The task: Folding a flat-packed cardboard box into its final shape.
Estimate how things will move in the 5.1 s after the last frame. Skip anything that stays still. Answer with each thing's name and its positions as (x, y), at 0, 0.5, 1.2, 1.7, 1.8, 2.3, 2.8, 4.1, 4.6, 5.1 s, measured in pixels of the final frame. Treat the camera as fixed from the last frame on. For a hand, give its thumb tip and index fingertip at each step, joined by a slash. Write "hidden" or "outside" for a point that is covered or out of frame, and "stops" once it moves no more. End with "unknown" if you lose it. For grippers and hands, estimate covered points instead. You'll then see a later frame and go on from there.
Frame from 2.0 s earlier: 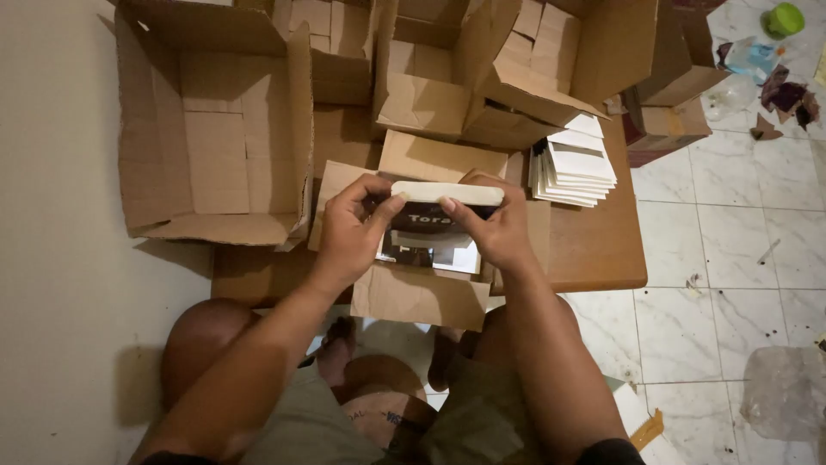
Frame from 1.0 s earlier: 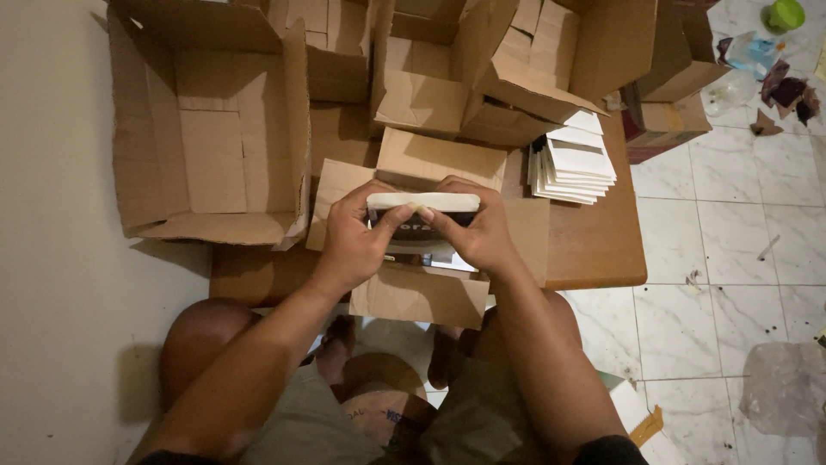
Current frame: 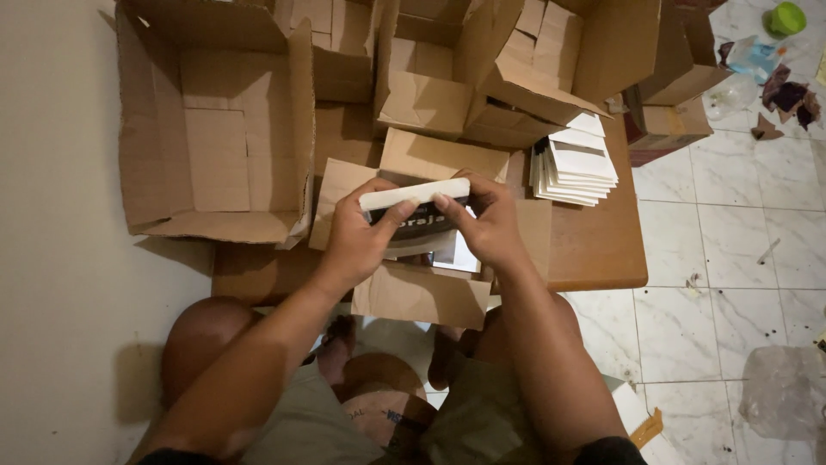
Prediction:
bundle of Toraja pouches: (416, 218) (437, 202) (426, 160) (442, 140) (439, 139) (468, 122) (491, 217) (485, 233) (462, 236) (440, 239)
left hand: (412, 202)/(406, 205) (422, 206)/(417, 202) (414, 199)/(407, 187) (420, 210)/(411, 200) (421, 211)/(411, 199) (416, 200)/(407, 191) (389, 182)/(386, 180) (398, 201)/(388, 188) (395, 198)/(384, 185) (393, 197)/(382, 186)
right hand: (434, 198)/(439, 200) (470, 173)/(462, 169) (420, 220)/(427, 196) (436, 204)/(444, 188) (442, 206)/(448, 190) (479, 195)/(493, 192) (534, 191)/(542, 178) (522, 205)/(530, 187) (505, 216)/(516, 197) (492, 222)/(505, 193)

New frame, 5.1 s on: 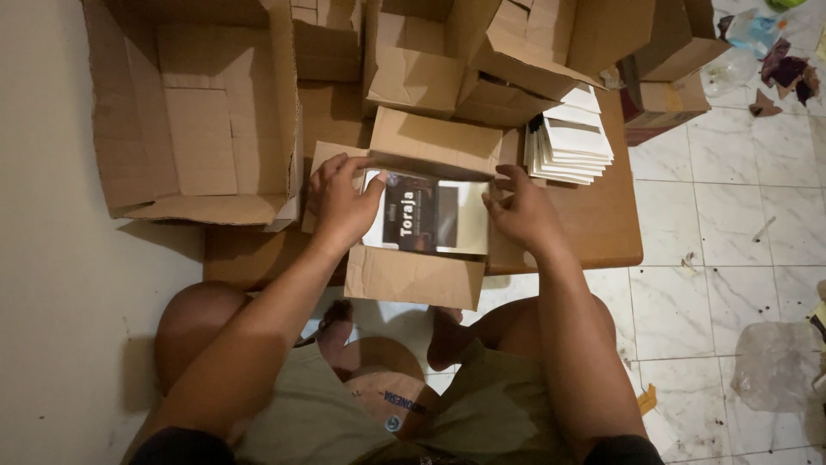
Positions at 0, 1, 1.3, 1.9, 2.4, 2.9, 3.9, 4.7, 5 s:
bundle of Toraja pouches: (429, 214) (420, 216) (458, 249) stops
small cardboard box: (423, 213) (423, 213) (428, 213) (454, 213) (454, 222) (451, 226) (457, 244) (445, 252) (440, 250)
left hand: (384, 177)/(373, 166) (388, 180)/(371, 166) (393, 193)/(374, 175) (397, 200)/(373, 169) (398, 220)/(382, 173) (403, 227)/(386, 177) (411, 251)/(411, 220) (401, 250)/(373, 183) (401, 244)/(369, 179)
right hand: (485, 201)/(498, 171) (450, 220)/(451, 198) (524, 209)/(551, 162) (542, 210)/(574, 170) (519, 208)/(542, 181) (528, 209)/(568, 157) (508, 240)/(528, 209) (474, 230)/(481, 190) (448, 243)/(453, 204)

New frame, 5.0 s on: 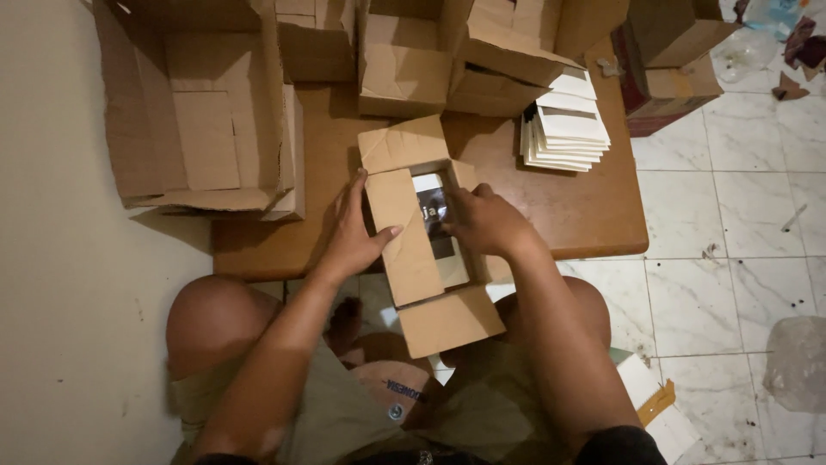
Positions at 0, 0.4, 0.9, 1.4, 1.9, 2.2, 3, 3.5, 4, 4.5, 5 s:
left hand: (395, 233)/(363, 172) (388, 228)/(352, 162) (399, 222)/(362, 167) (363, 192)/(353, 167) (373, 207)/(344, 180) (368, 204)/(352, 185) (379, 214)/(361, 171) (380, 211)/(335, 161) (379, 219)/(375, 189) (406, 236)/(397, 192) (407, 234)/(386, 187)
right hand: (441, 231)/(446, 194) (435, 232)/(440, 191) (440, 222)/(444, 188) (386, 243)/(388, 229) (405, 247)/(396, 211) (400, 248)/(391, 214) (463, 199)/(474, 166) (464, 201)/(478, 173) (459, 202)/(472, 176) (453, 200)/(461, 170) (447, 197)/(451, 164)

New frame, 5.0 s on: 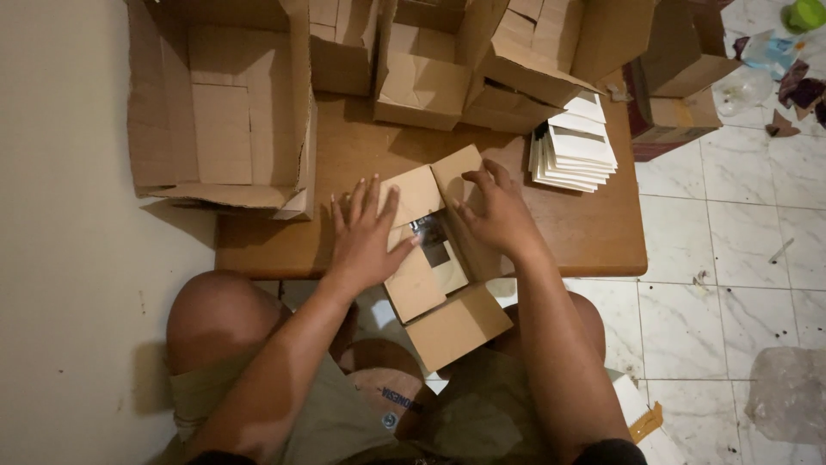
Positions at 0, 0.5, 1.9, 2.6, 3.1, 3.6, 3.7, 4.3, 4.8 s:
left hand: (415, 241)/(397, 193) (406, 228)/(384, 185) (397, 221)/(383, 184) (399, 216)/(383, 176) (403, 240)/(402, 194) (393, 224)/(395, 191) (395, 227)/(400, 195) (431, 267)/(422, 240) (432, 268)/(423, 244)
right hand: (459, 207)/(464, 175) (456, 205)/(461, 174) (472, 197)/(474, 169) (435, 226)/(431, 210) (404, 226)/(405, 187) (442, 243)/(435, 204) (445, 243)/(438, 205) (445, 257)/(435, 204) (440, 262)/(439, 200)

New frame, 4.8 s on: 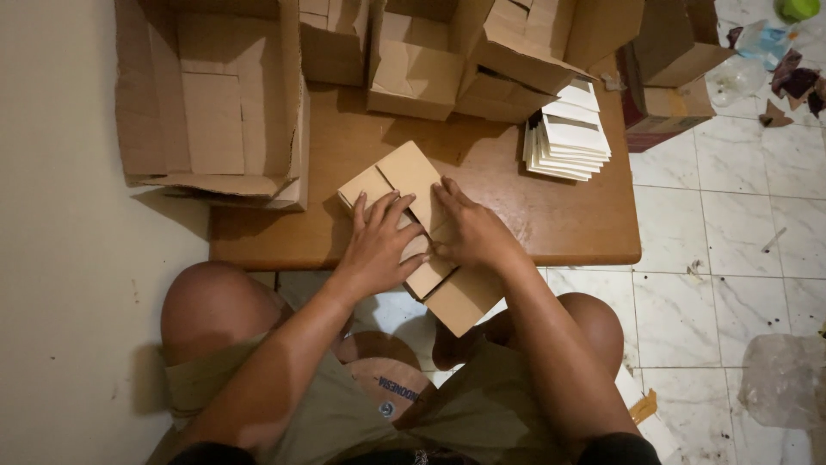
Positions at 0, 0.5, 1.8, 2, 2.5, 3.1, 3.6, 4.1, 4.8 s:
small cardboard box: (416, 222) (417, 224) (399, 218) stops
left hand: (427, 258)/(419, 234) (424, 253)/(423, 234) (417, 246)/(402, 228) (427, 250)/(400, 228) (412, 242)/(395, 228) (406, 239)/(393, 227) (398, 241)/(386, 229) (401, 242)/(384, 238) (371, 248)/(394, 235)
right hand: (435, 252)/(434, 189) (441, 250)/(436, 188) (438, 237)/(430, 218) (430, 242)/(421, 222) (426, 290)/(420, 231) (447, 339)/(414, 246) (426, 265)/(431, 268) (426, 257)/(418, 256) (428, 247)/(431, 250)

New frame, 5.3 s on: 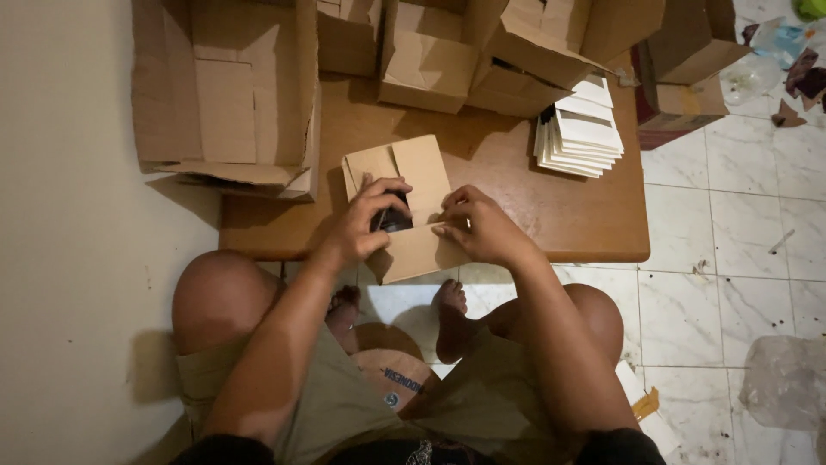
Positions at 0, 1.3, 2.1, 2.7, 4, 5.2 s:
small cardboard box: (405, 211) (407, 209) (411, 211) (414, 210) (418, 209) (442, 214)
left hand: (382, 246)/(407, 222) (432, 240)/(370, 160) (369, 187)/(356, 162) (409, 219)/(362, 161) (395, 221)/(371, 168) (411, 211)/(390, 164)
right hand: (440, 233)/(440, 226) (422, 238)/(453, 203) (426, 200)/(452, 194) (411, 209)/(450, 167) (407, 193)/(425, 156) (454, 234)/(434, 174)

